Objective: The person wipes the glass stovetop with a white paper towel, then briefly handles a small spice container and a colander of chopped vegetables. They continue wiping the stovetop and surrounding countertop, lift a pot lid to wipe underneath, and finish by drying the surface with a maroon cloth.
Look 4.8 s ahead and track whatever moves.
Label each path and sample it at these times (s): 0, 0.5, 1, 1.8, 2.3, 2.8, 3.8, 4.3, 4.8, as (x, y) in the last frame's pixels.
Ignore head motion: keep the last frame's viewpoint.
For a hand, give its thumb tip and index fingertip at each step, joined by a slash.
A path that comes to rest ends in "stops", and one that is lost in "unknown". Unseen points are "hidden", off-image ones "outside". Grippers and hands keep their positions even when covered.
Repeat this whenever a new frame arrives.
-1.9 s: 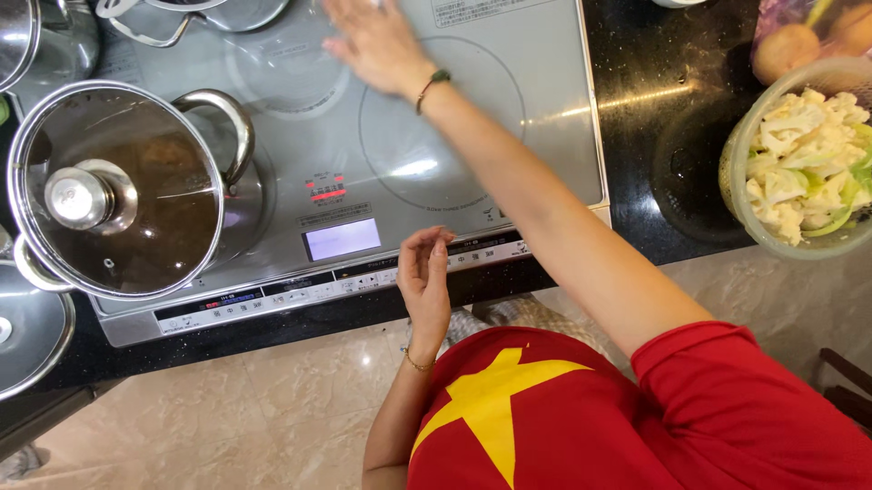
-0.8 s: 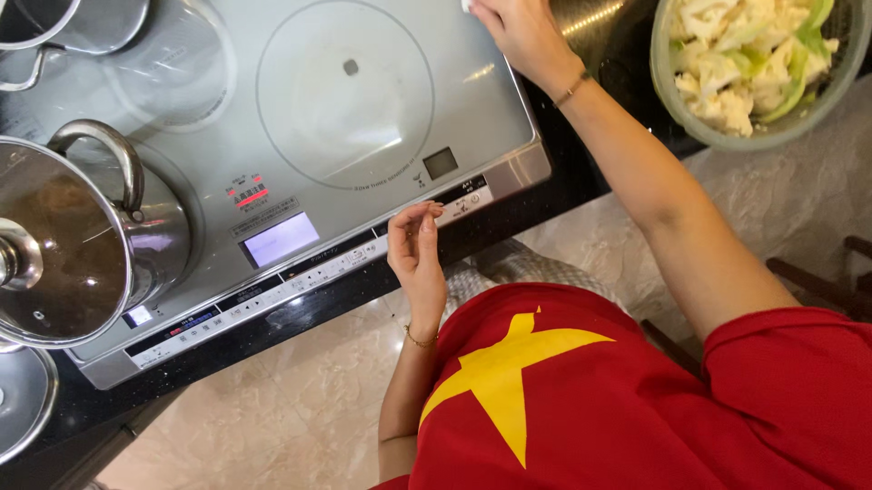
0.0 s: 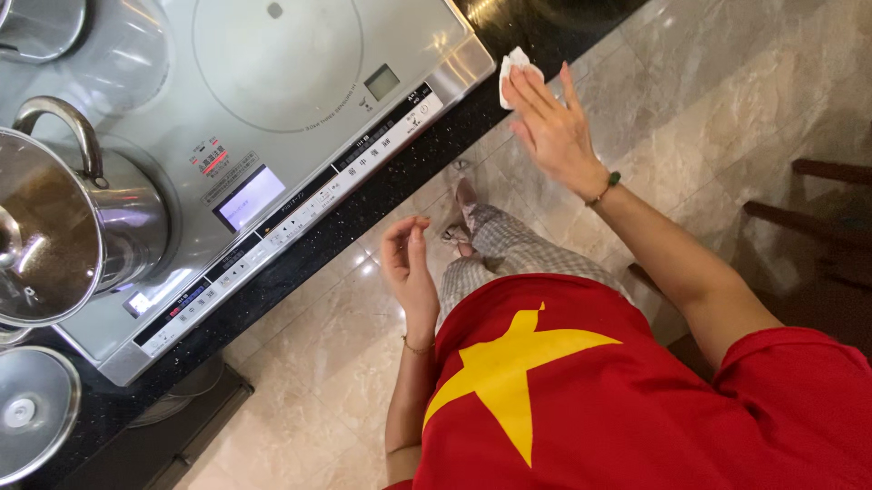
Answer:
white paper towel: (516, 76) (542, 58) (689, 73) outside outside outside hidden hidden hidden
left hand: (418, 232)/(416, 221) (505, 205)/(508, 194) (721, 68)/(713, 60) outside outside outside outside outside unknown
right hand: (513, 122)/(509, 82) (554, 81)/(548, 63) (756, 63)/(744, 49) (825, 64)/(822, 47) outside outside outside outside outside

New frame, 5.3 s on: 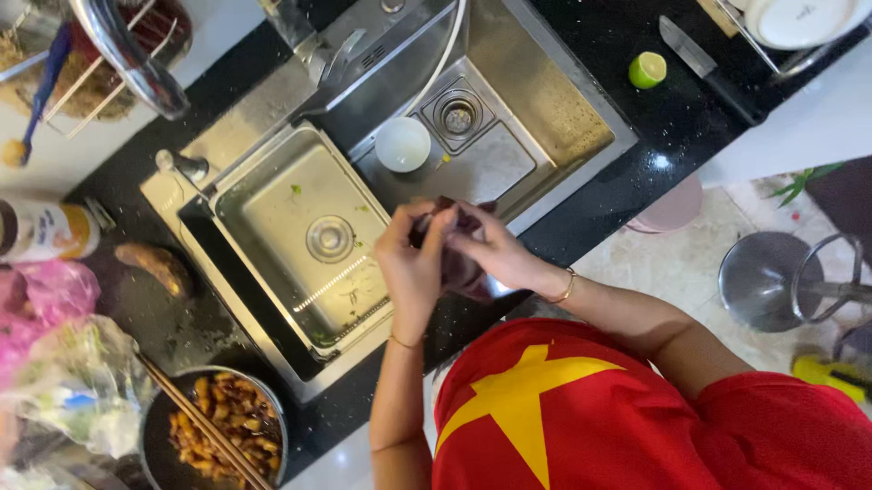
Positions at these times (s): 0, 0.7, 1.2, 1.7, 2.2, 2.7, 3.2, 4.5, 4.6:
maroon zigzag cloth: (461, 248) (570, 230) (564, 231) (622, 217) (567, 226) (530, 243) (352, 433) outside outside
left hand: (449, 213)/(437, 206) (573, 240)/(569, 210) (538, 217)/(561, 197) (619, 243)/(603, 214) (586, 260)/(564, 248) (517, 269)/(503, 260) (323, 462)/(317, 452) outside outside
right hand: (449, 238)/(440, 201) (597, 247)/(598, 215) (605, 280)/(610, 274) (629, 273)/(685, 209) (578, 260)/(583, 214) (554, 209)/(540, 204) (365, 385)/(367, 379) outside outside

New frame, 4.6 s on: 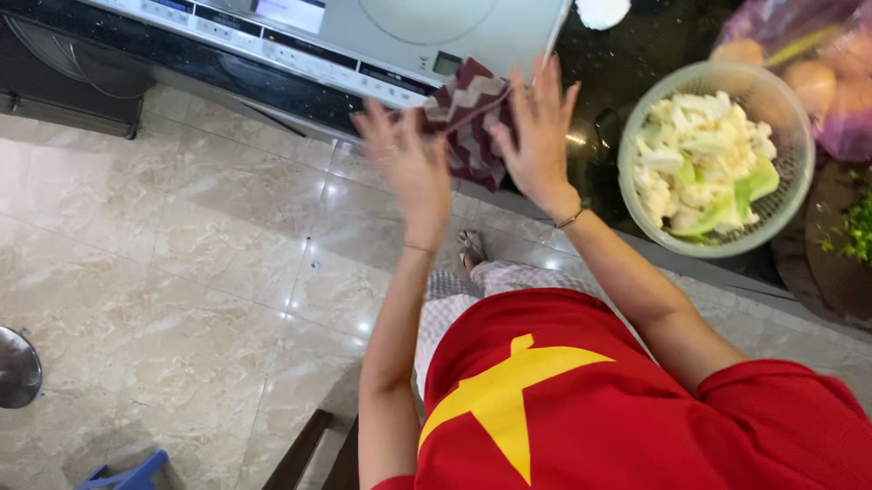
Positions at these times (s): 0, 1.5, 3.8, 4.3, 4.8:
maroon zigzag cloth: (467, 120) (136, 21) hidden (530, 48) outside
left hand: (440, 141)/(411, 110) (158, 49)/(118, 16) outside (449, 28)/(465, 16) (377, 25)/(403, 20)
right hand: (492, 124)/(512, 69) (157, 44)/outside unknown

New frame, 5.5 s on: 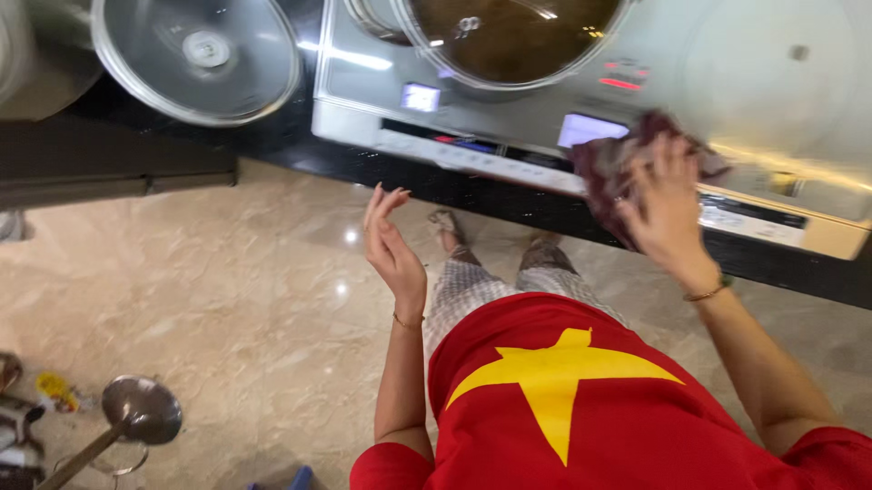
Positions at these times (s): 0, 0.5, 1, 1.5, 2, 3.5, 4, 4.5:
maroon zigzag cloth: (638, 170) (369, 119) (361, 62) (340, 130) (474, 202) outside outside (818, 195)
glass pot lid with small knob: (202, 49) (202, 49) (202, 49) (240, 53) (210, 61) hidden hidden hidden
left hand: (381, 220)/(401, 197) (291, 239)/(295, 221) (287, 229)/(280, 211) (285, 67)/(207, 54) (253, 68)/(210, 63) unknown
right hand: (621, 200)/(636, 152) (373, 119)/(369, 61) (356, 31)/outside (323, 177)/(306, 125) (469, 242)/(453, 206) outside outside (790, 212)/(836, 163)

